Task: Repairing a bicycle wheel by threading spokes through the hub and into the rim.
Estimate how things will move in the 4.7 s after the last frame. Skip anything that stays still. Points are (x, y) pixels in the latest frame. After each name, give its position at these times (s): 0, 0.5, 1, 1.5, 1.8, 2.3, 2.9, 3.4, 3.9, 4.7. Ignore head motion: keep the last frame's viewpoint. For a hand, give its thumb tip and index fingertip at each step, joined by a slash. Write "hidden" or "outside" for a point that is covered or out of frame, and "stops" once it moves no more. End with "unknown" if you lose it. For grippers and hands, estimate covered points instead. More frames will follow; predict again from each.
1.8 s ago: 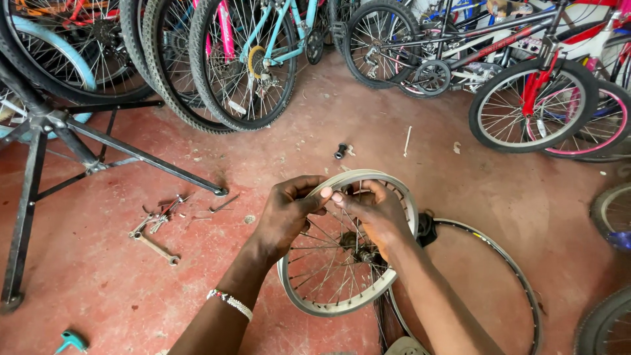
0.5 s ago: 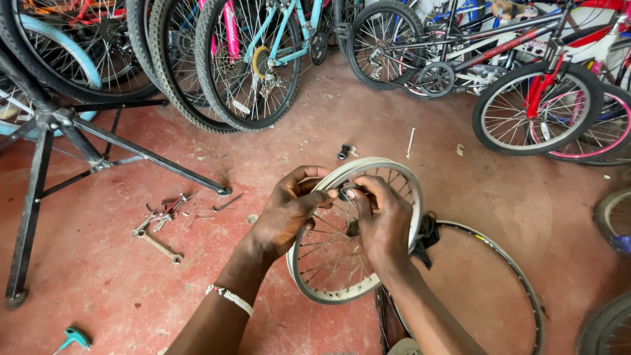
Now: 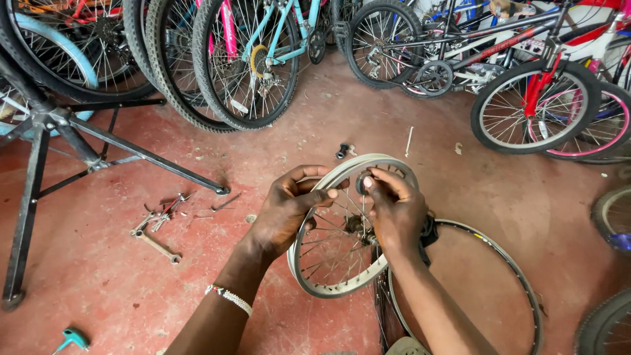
small silver spoked bicycle wheel: (353, 226) (357, 223) (364, 225) (358, 225) (358, 224) (352, 227) (360, 230) (372, 232) (349, 218) (348, 213)
round metal spoke wrench: (364, 183) (368, 177) (371, 173) (366, 178) (367, 178) (360, 181) (362, 182) (364, 185) (380, 171) (363, 157)
left hand: (334, 194)/(330, 173) (335, 193)/(330, 171) (335, 189)/(331, 170) (336, 190)/(331, 171) (342, 194)/(337, 172) (347, 201)/(347, 179) (349, 195)/(333, 182) (346, 195)/(320, 184) (361, 227)/(348, 189) (349, 242)/(351, 163)
right hand: (371, 183)/(372, 171) (381, 172)/(364, 171) (382, 171)/(366, 165) (363, 184)/(365, 169) (362, 186)/(374, 172) (351, 191)/(364, 176) (380, 179)/(369, 180) (380, 179)/(380, 180) (394, 174)/(398, 176) (367, 157)/(380, 165)

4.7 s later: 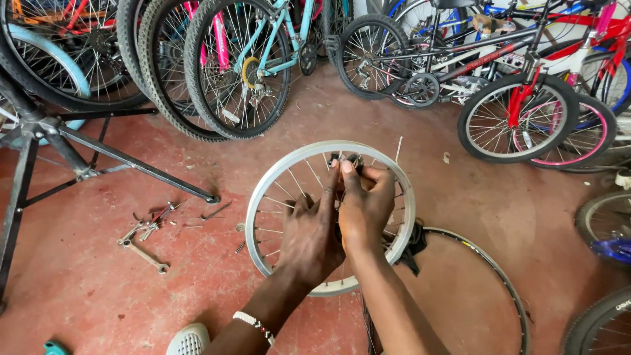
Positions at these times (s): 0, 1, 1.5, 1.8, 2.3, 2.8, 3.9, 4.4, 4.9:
small silver spoked bicycle wheel: (330, 218) (328, 219) (328, 217) (327, 220) (329, 224) (331, 226) stops
round metal spoke wrench: (345, 163) (357, 166) (356, 164) (353, 168) (360, 173) (362, 174) stops
left hand: (332, 247)/(332, 169) (334, 233)/(341, 168) (337, 232)/(338, 177) (342, 235)/(338, 181) (346, 248)/(340, 172) (342, 235)/(342, 172) (343, 243)/(342, 177) (340, 239)/(339, 174) (343, 236)/(343, 174)
right hand: (349, 162)/(362, 171) (365, 167)/(361, 177) (368, 169)/(370, 167) (357, 164)/(354, 170) (373, 166)/(364, 176) (388, 165)/(362, 181) (374, 179)/(374, 182) (372, 177)/(381, 181) (378, 176)/(379, 180)

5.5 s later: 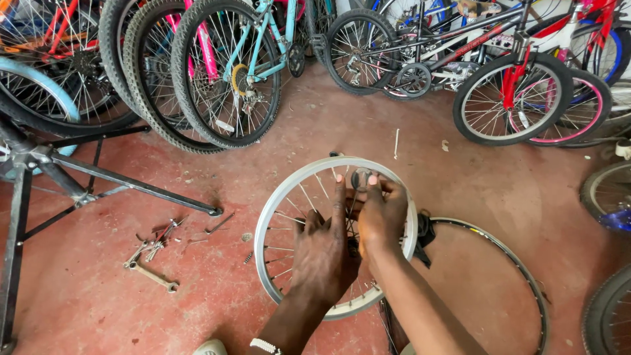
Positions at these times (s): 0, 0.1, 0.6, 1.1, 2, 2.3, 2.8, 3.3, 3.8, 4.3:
small silver spoked bicycle wheel: (336, 238) (338, 239) (338, 241) (333, 240) (338, 238) (337, 242) (340, 241) (335, 239) (337, 234) (321, 230)
left hand: (347, 246)/(334, 180) (347, 247)/(338, 182) (347, 251)/(337, 181) (344, 244)/(333, 183) (347, 247)/(344, 182) (348, 248)/(342, 182) (349, 248)/(343, 181) (348, 250)/(339, 180) (348, 243)/(339, 183) (337, 238)/(330, 181)
right hand: (374, 181)/(374, 183) (373, 182)/(376, 182) (375, 178)/(371, 185) (372, 184)/(354, 189) (374, 176)/(375, 188) (378, 173)/(365, 187) (372, 187)/(377, 188) (373, 175)/(355, 183) (360, 182)/(355, 192) (375, 180)/(376, 180)

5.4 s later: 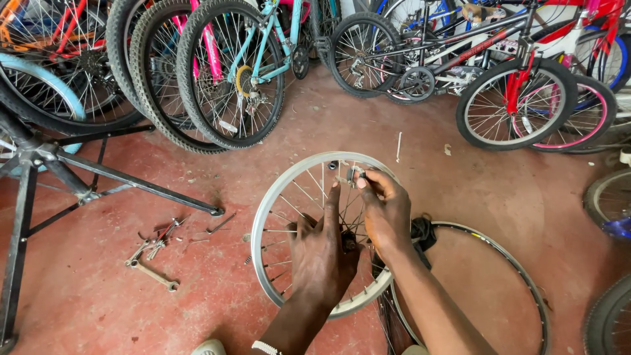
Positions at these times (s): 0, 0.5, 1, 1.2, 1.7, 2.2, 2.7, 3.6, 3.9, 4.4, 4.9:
small silver spoked bicycle wheel: (329, 234) (343, 242) (337, 235) (339, 237) (345, 237) (340, 243) (353, 249) (363, 253) (363, 253) (362, 251) (359, 247)
round metal spoke wrench: (357, 177) (361, 176) (361, 174) (361, 178) (369, 182) (358, 185) (343, 192) (333, 189) (333, 193) (338, 195) (335, 192)
left hand: (348, 246)/(331, 186) (355, 252)/(336, 191) (351, 251)/(338, 189) (354, 252)/(338, 190) (347, 244)/(352, 195) (334, 234)/(336, 201) (321, 199)/(301, 170) (310, 198)/(317, 181) stops
right hand: (359, 186)/(359, 174) (357, 193)/(359, 180) (363, 189)/(370, 171) (363, 193)/(387, 173) (373, 183)/(379, 177) (360, 188)/(368, 181) (343, 197)/(349, 188) (335, 199)/(343, 175) (332, 210)/(344, 176) (334, 204)/(341, 186) (336, 197)/(337, 184)

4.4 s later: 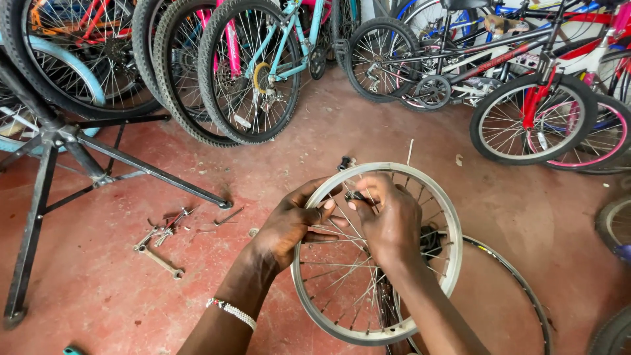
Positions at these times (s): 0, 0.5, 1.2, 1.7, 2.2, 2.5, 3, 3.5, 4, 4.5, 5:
small silver spoked bicycle wheel: (376, 253) (373, 250) (375, 252) (373, 251) (375, 248) (374, 243) (371, 247) (371, 256) (373, 256) (374, 249) (362, 249)
left hand: (334, 201)/(337, 180) (332, 200)/(334, 178) (333, 209)/(333, 182) (333, 214)/(330, 183) (339, 212)/(338, 187) (337, 206)/(335, 188) (335, 205)/(334, 191) (334, 204)/(332, 186) (331, 202)/(331, 183) (334, 203)/(334, 188) (338, 201)/(338, 193)
right hand: (349, 205)/(358, 188) (353, 198)/(355, 185) (339, 202)/(351, 196) (351, 208)/(350, 193) (351, 203)/(352, 187) (349, 200)/(355, 175) (349, 208)/(370, 174) (357, 197)/(360, 193) (361, 194)/(354, 183) (353, 201)/(355, 180) (351, 211)/(355, 188)

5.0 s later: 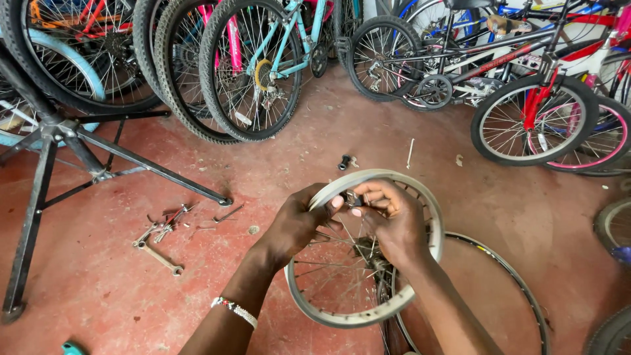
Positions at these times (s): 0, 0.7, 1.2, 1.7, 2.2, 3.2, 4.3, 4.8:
round metal spoke wrench: (352, 199) (348, 195) (337, 197) (338, 193) (338, 194) (339, 201) (337, 195) (340, 196)
left hand: (340, 200)/(340, 193) (336, 215)/(340, 201) (331, 228)/(336, 188) (332, 229)/(335, 185) (328, 230)/(331, 185) (331, 231)/(336, 193) (332, 208)/(334, 188) (333, 209)/(334, 191)
right hand: (353, 210)/(358, 187) (342, 203)/(352, 193) (339, 209)/(343, 197) (341, 208)/(343, 192) (342, 208)/(342, 193) (353, 212)/(338, 204) (340, 214)/(345, 205) (346, 209)/(349, 203)

